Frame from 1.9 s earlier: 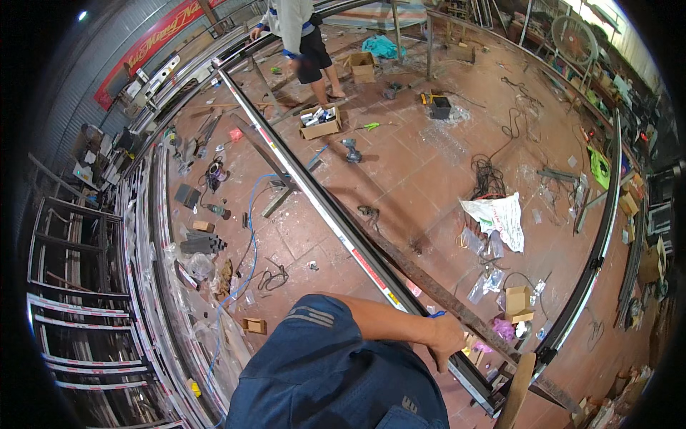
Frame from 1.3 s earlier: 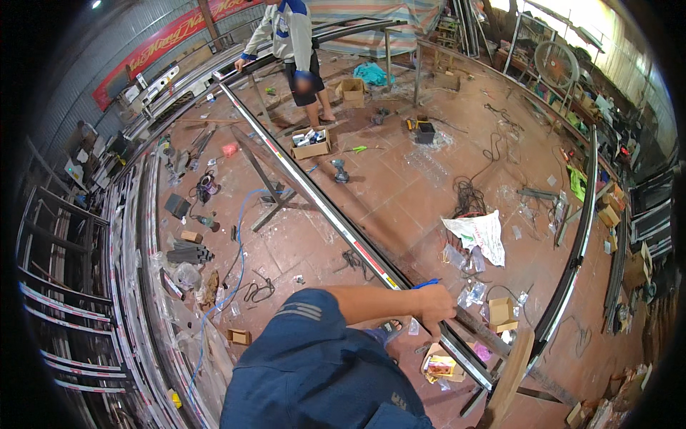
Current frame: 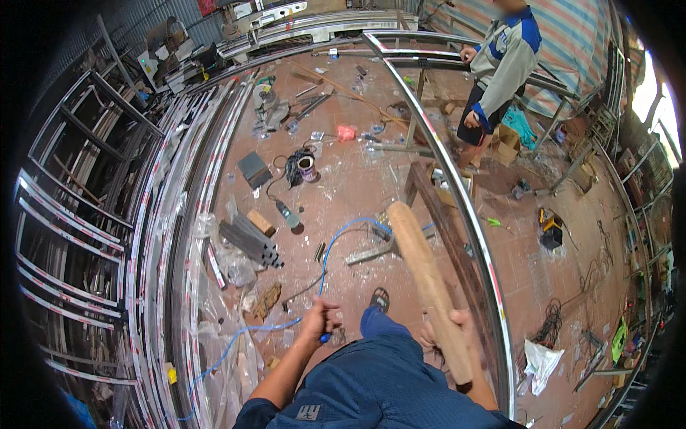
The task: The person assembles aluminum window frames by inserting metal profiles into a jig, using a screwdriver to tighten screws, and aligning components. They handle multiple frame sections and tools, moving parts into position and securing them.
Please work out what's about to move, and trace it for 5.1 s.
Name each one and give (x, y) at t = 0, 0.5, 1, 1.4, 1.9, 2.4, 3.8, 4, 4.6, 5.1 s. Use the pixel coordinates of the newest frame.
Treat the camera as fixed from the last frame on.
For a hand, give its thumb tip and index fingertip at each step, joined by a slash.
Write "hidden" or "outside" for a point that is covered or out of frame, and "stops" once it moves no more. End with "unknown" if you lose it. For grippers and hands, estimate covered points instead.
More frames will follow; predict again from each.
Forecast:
wooden stick: (431, 292) (381, 163) (378, 87) (394, 69) (408, 70) (409, 63) (407, 61) (404, 60) (406, 65) (418, 74)
blue T-handle screwdriver: (325, 332) (294, 237) (297, 130) (313, 119) (352, 93) (377, 68) (382, 74) (379, 73) (376, 70) (370, 72)
long dark aluminum profile: (463, 204) (463, 204) (463, 204) (463, 204) (463, 204) (399, 72) (393, 76) (390, 73) (387, 70) (383, 69)
left hand: (315, 297)/(337, 307) (285, 213)/(304, 223) (299, 111)/(310, 123) (318, 106)/(326, 116) (361, 82)/(365, 90) (387, 61)/(388, 68) (389, 67)/(389, 71) (387, 65)/(386, 70) (384, 63)/(382, 67) (379, 65)/(378, 69)
right hand: (456, 314)/(422, 313) (389, 162)/(374, 178) (390, 89)/(372, 92) (402, 69)/(389, 72) (409, 65)/(407, 77) (410, 55)/(416, 69) (408, 56)/(409, 65) (405, 55)/(405, 64) (410, 58)/(410, 68) (419, 63)/(415, 75)

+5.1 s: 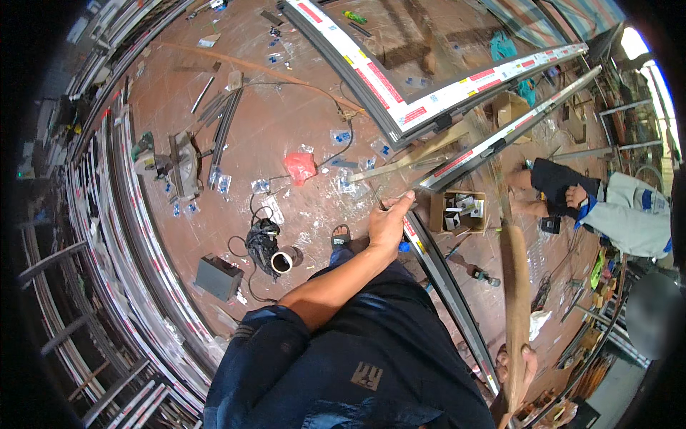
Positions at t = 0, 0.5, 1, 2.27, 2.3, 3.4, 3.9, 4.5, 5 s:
wooden stick: (516, 316) (509, 390) (441, 407) (427, 385) (429, 382) (527, 323) (544, 333) (534, 376) (488, 416)
blue T-handle screwdriver: (399, 238) (383, 240) (380, 234) (303, 176) (291, 174) hidden outside outside outside
long dark aluminum profile: (456, 304) (466, 330) (459, 338) (484, 406) (484, 404) (551, 378) (516, 406) (529, 418) (540, 412)
left hand: (409, 193)/(407, 206) (396, 193)/(399, 206) (401, 186)/(405, 193) (324, 138)/(331, 138) (311, 141)/(318, 140) (398, 404)/(403, 390) outside outside outside
right hand: (530, 349)/(513, 337) (518, 401)/(525, 382) (465, 409)/(466, 403) (478, 421)/(481, 407) (479, 420)/(481, 407) (553, 365)/(553, 354) (552, 373)/(553, 367) (530, 416)/(529, 410) outside

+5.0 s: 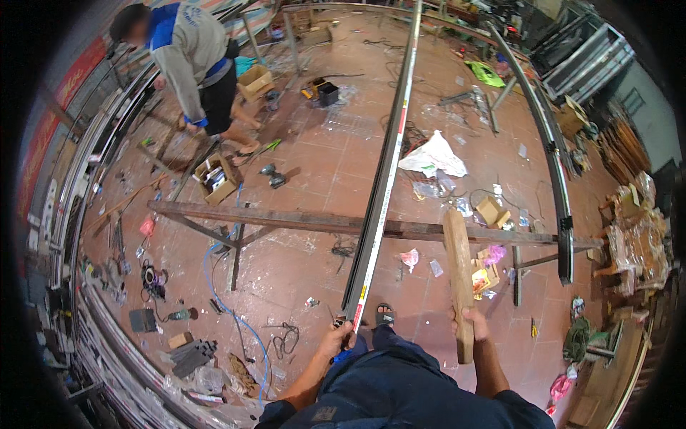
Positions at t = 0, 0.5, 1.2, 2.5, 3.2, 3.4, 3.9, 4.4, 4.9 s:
wooden stick: (460, 284) (466, 325) (448, 361) (471, 327) stops
blue T-handle screwdriver: (340, 352) (370, 340) (409, 322) (476, 347) (443, 375) (431, 362) (443, 378) (459, 380) (461, 373)
long dark aluminum profile: (393, 145) (438, 155) (451, 180) (481, 217) stops
left hand: (349, 322)/(359, 328) (413, 340)/(412, 305) (438, 295)/(429, 289) (491, 316)/(481, 334) (465, 355)/(460, 366) (445, 337)/(446, 345) (459, 351)/(459, 353) (473, 337)/(475, 339) (476, 335)/(479, 338)
right hand: (467, 312)/(453, 305) (464, 359)/(453, 346) (476, 368)/(464, 367) (502, 340)/(492, 343) (473, 369)/(465, 361) (439, 377)/(437, 370) (427, 394)/(437, 386) (456, 388)/(457, 385) (458, 380)/(454, 375)

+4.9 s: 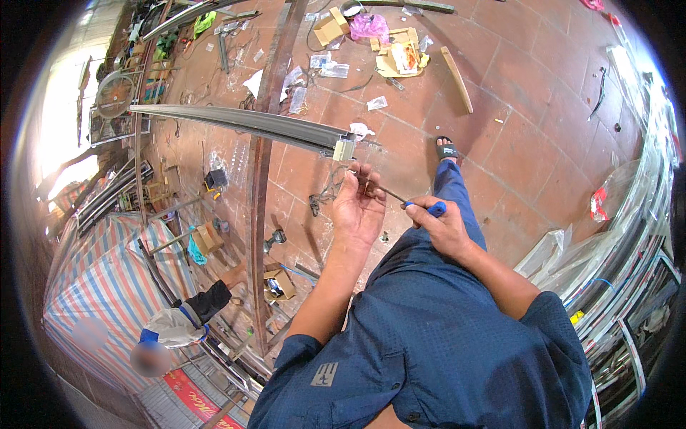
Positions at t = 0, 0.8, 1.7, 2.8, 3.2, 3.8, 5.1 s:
blue T-handle screwdriver: (403, 202) (392, 184) (392, 177) (393, 169) (392, 177) (393, 175) (395, 169)
left hand: (345, 172)/(355, 165) (344, 163)/(352, 154) (360, 164)/(367, 154) (372, 153)/(374, 166) (378, 157)/(385, 159) (379, 158)/(390, 161) (343, 164)/(365, 166)
right hand: (409, 211)/(406, 207) (398, 194)/(399, 184) (399, 184)/(403, 178) (423, 194)/(438, 161) (419, 177)/(416, 200) (416, 177)/(418, 192) (407, 200)/(421, 167)

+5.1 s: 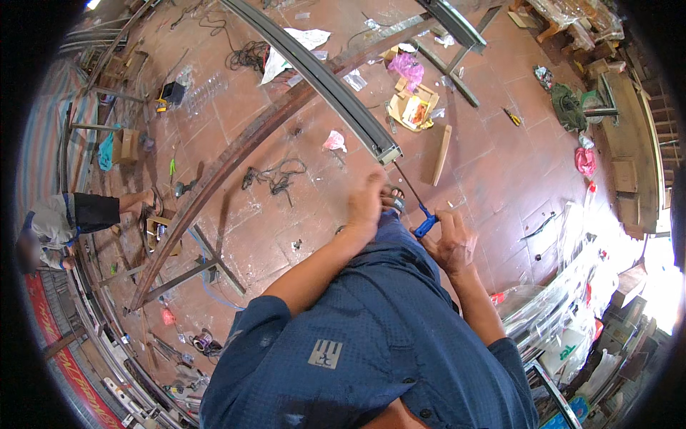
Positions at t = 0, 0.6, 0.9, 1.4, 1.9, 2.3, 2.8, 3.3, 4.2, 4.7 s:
blue T-handle screwdriver: (418, 203) (425, 199) (433, 215) (511, 183) (461, 91) (405, 88) hidden hidden (499, 183) (515, 198)
long dark aluminum profile: (305, 64) (299, 59) (288, 50) (289, 27) (288, 12) outside (266, 0) outside outside (397, 87)
left hand: (377, 170)/(387, 184) (366, 119)/(363, 123) (364, 118)/(361, 121) (395, 109)/(393, 119) (359, 75)/(351, 84) (279, 18)/(288, 29) outside (292, 18)/outside (360, 7)/outside outside
right hand: (415, 231)/(439, 213) (448, 197)/(432, 221) (446, 204)/(434, 226) (518, 189)/(504, 191) (459, 100)/(458, 99) (381, 95)/(409, 87) (417, 150)/(443, 136) (499, 257)/(519, 256) (482, 181)/(506, 180) (499, 201)/(521, 206)

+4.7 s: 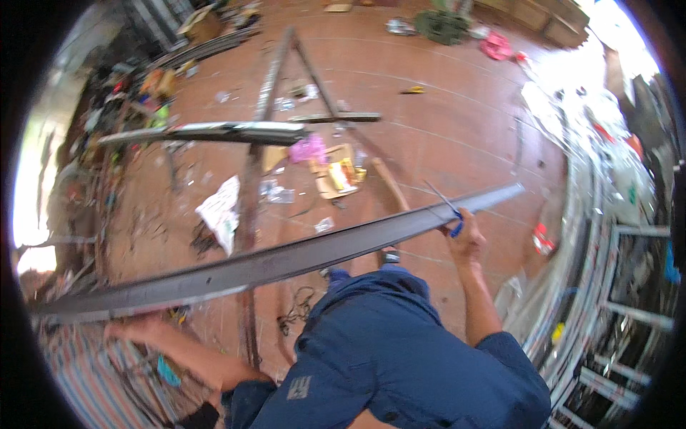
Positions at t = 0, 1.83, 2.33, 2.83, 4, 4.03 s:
blue T-handle screwdriver: (452, 210) (500, 151) (518, 188) hidden (464, 269) (467, 267)
long dark aluminum profile: (279, 263) hidden hidden (164, 212) (270, 224) (271, 226)
right hand: (442, 227)/(463, 211) (491, 149)/(489, 150) (536, 186)/(525, 178) (461, 190)/(458, 187) (478, 256)/(466, 262) (480, 255)/(469, 261)

